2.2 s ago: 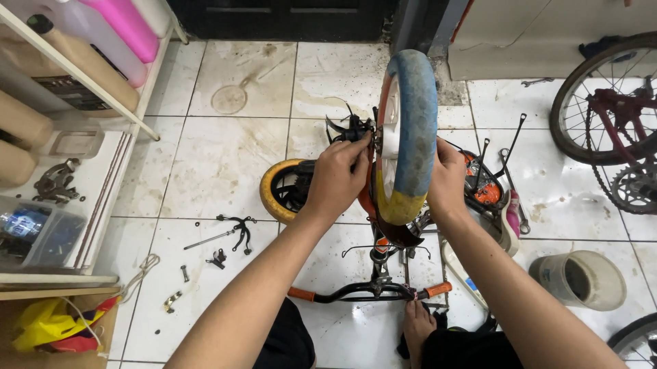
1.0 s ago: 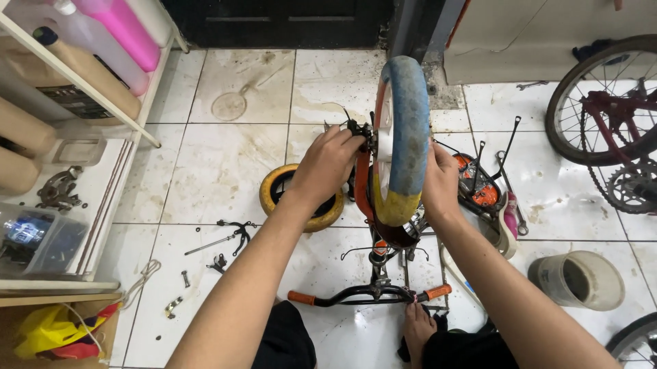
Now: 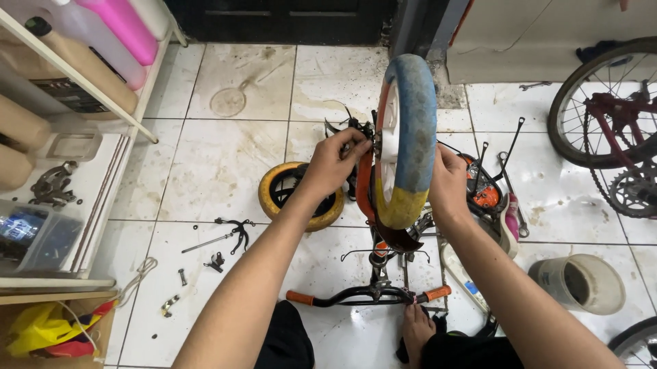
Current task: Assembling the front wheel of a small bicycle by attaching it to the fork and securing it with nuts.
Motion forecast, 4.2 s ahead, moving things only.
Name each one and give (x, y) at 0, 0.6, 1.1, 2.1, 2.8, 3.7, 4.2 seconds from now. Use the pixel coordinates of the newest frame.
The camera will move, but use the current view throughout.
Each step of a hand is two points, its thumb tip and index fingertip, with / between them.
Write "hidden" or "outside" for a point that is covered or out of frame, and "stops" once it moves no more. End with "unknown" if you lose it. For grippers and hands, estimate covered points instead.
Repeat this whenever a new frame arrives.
small metal axle nut: (369, 141) (368, 136) (366, 137) (360, 139) (341, 135) hidden hidden
left hand: (368, 143)/(368, 146) (366, 136)/(371, 144) (360, 126)/(372, 149) (361, 137)/(363, 146) (339, 131)/(346, 139) (363, 147)/(359, 141) (363, 148)/(359, 142)
right hand: (432, 144)/(412, 149) (434, 139)/(413, 150) (451, 147)/(427, 139) (433, 148)/(432, 138) (426, 156)/(435, 143) (432, 152)/(431, 140) (432, 151)/(431, 142)

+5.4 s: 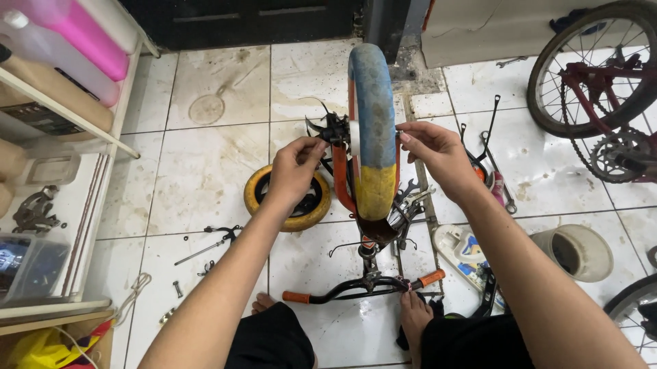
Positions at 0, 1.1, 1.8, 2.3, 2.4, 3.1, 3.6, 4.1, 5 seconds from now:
thin black wire fender stay: (358, 243) (360, 234) (353, 218) (351, 213) (352, 219) (351, 213) stops
left hand: (320, 144)/(325, 144) (351, 222)/(330, 226) (329, 168)/(320, 180) (330, 159)/(322, 180) (331, 159)/(317, 182) (340, 156)/(320, 180) (347, 155)/(318, 174) (346, 155)/(317, 173) (344, 157)/(309, 164)
right hand: (402, 138)/(399, 127) (400, 216)/(418, 226) (426, 146)/(414, 163) (415, 138)/(411, 157) (409, 138)/(406, 158) (395, 140)/(385, 148) (395, 138)/(386, 152) (394, 138)/(385, 150) (396, 137)/(393, 154)

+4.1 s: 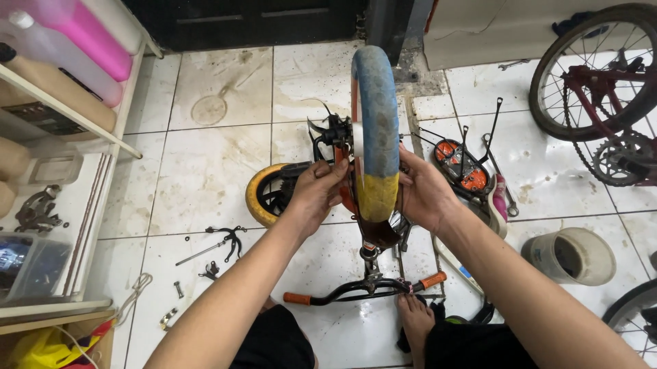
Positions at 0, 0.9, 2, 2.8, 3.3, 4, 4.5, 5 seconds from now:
thin black wire fender stay: (355, 215) (353, 213) (351, 211) (353, 212) (353, 211) (351, 208) (350, 200) (351, 214)
left hand: (350, 157)/(320, 175) (347, 158)/(312, 166) (348, 161)/(312, 159) (349, 161)/(323, 148) (355, 158)/(320, 146) (355, 159)/(318, 152) (344, 147)/(312, 148) (334, 147)/(307, 154)
right hand: (398, 140)/(389, 152) (400, 139)/(397, 156) (399, 152)/(375, 151) (402, 149)/(376, 147) (401, 151)/(375, 153) (403, 151)/(376, 153) (401, 147)/(376, 148) (400, 143)/(394, 159)

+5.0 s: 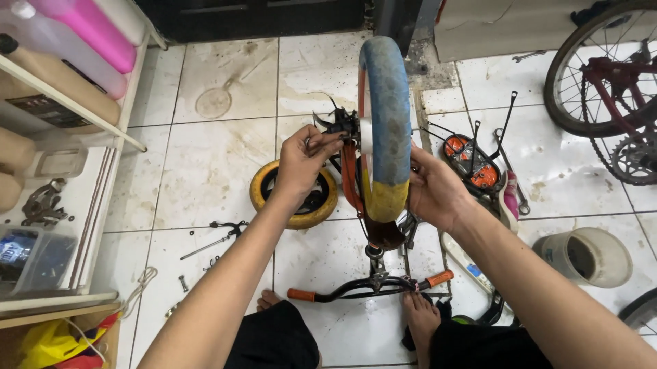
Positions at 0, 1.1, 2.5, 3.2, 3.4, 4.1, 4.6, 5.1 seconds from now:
left hand: (341, 142)/(313, 149) (350, 141)/(318, 146) (354, 140)/(319, 146) (355, 141)/(320, 149) (354, 141)/(320, 150) (352, 141)/(320, 150) (352, 142)/(318, 149) (345, 141)/(311, 150)
right hand: (411, 138)/(405, 155) (406, 142)/(399, 164) (408, 151)/(420, 128) (406, 154)/(412, 131) (410, 148)/(425, 129) (412, 149)/(437, 131) (409, 149)/(439, 133) (425, 145)/(455, 135)

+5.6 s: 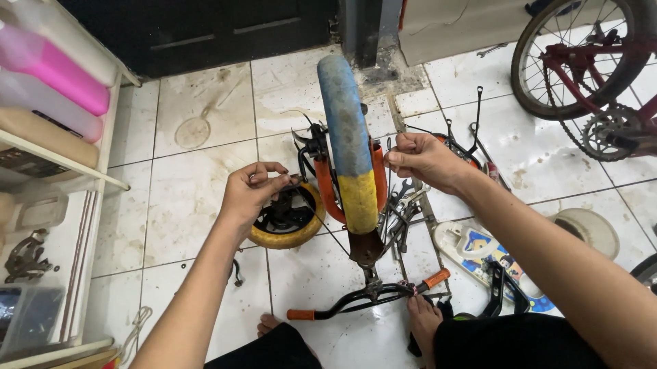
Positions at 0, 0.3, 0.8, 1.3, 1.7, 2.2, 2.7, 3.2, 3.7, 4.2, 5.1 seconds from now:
thin black wire fender stay: (324, 225) (323, 226) (321, 228) (327, 243) (328, 241) (338, 252) (343, 253) (340, 257) (336, 252) (337, 256) (339, 260)
left hand: (292, 177)/(254, 188) (287, 184)/(259, 195) (294, 156)/(300, 165) (312, 160)/(320, 178) (356, 51)/(364, 61) (383, 106)/(386, 97) (374, 131)/(391, 123) (370, 130)/(382, 123) (363, 127)/(376, 116) (362, 131)/(376, 122) (379, 127)/(381, 122)
right hand: (388, 157)/(415, 149) (385, 154)/(412, 150) (383, 159)/(408, 154) (378, 158)/(404, 154) (375, 159)/(400, 160) (378, 160)/(406, 162) (378, 161)/(404, 159) (398, 151)/(395, 148) (384, 149)/(381, 148) (377, 149)/(372, 140) (377, 152)/(376, 145)

